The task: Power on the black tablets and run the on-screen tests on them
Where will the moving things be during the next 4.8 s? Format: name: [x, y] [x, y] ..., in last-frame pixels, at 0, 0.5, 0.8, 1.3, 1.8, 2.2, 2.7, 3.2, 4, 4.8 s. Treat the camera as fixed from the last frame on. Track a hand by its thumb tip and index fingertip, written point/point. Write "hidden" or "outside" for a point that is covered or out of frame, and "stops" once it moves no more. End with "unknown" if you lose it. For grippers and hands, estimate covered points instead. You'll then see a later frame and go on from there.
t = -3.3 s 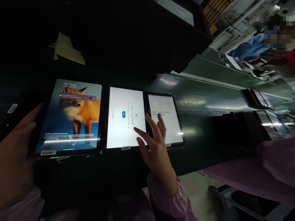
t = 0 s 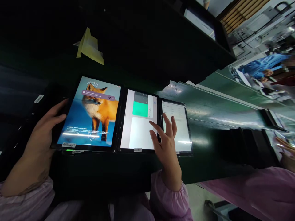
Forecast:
right hand: [151, 132]/[149, 123] [152, 135]/[148, 126] [164, 136]/[158, 127] [177, 144]/[170, 137] [176, 145]/[169, 138] [176, 144]/[169, 137] [175, 144]/[168, 139] [176, 145]/[168, 140] [174, 144]/[168, 140] [172, 142]/[165, 137]

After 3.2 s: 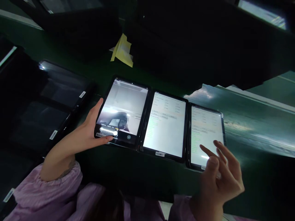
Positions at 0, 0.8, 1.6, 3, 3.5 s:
left hand: [114, 135]/[100, 98] [113, 121]/[102, 97] [107, 117]/[115, 113] [111, 120]/[119, 111] [107, 116]/[101, 96]
right hand: [210, 155]/[199, 148] [207, 154]/[198, 147] [204, 152]/[196, 144] [203, 152]/[195, 144] [178, 157]/[169, 154]

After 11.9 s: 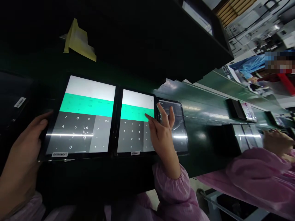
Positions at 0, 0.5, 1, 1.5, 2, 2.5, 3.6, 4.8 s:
black tablet: [82, 117] [84, 117] [84, 116] [83, 116] [85, 119] [86, 121] [88, 123] [86, 120]
left hand: [49, 121]/[51, 113] [50, 123]/[51, 113] [50, 123]/[51, 114] [50, 123]/[50, 113] [46, 121]/[58, 113] [48, 134]/[57, 118] [67, 118]/[61, 105] [51, 114]/[56, 105]
right hand: [153, 121]/[146, 116] [134, 131]/[126, 124] [160, 122]/[152, 118] [152, 122]/[145, 117] [144, 123]/[137, 116] [105, 121]/[101, 113] [110, 122]/[106, 115] [168, 129]/[160, 123]

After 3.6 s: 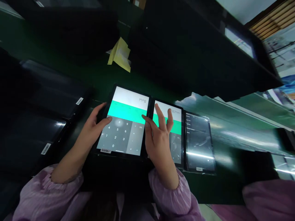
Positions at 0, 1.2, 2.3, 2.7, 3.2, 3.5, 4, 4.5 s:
black tablet: [124, 122] [120, 119] [117, 118] stops
left hand: [112, 115]/[105, 103] [100, 110]/[102, 103] unknown
right hand: [148, 124]/[141, 117] [200, 141]/[189, 134] [191, 139]/[180, 136] [193, 137]/[182, 133] [184, 129]/[174, 125] [189, 129]/[179, 125] [188, 132]/[176, 128] [167, 135]/[158, 129]

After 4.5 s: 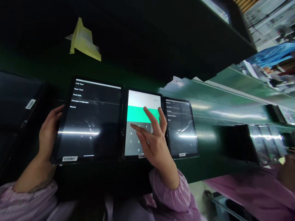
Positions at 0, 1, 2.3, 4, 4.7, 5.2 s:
black tablet: [90, 120] [90, 120] [93, 123] hidden [96, 126] [96, 125]
left hand: [63, 114]/[66, 106] [63, 113]/[66, 105] [71, 94]/[69, 84] unknown
right hand: [141, 131]/[132, 126] [161, 122]/[153, 118] [162, 114]/[154, 108] [185, 139]/[176, 136] [189, 141]/[187, 137] [189, 140]/[186, 132]

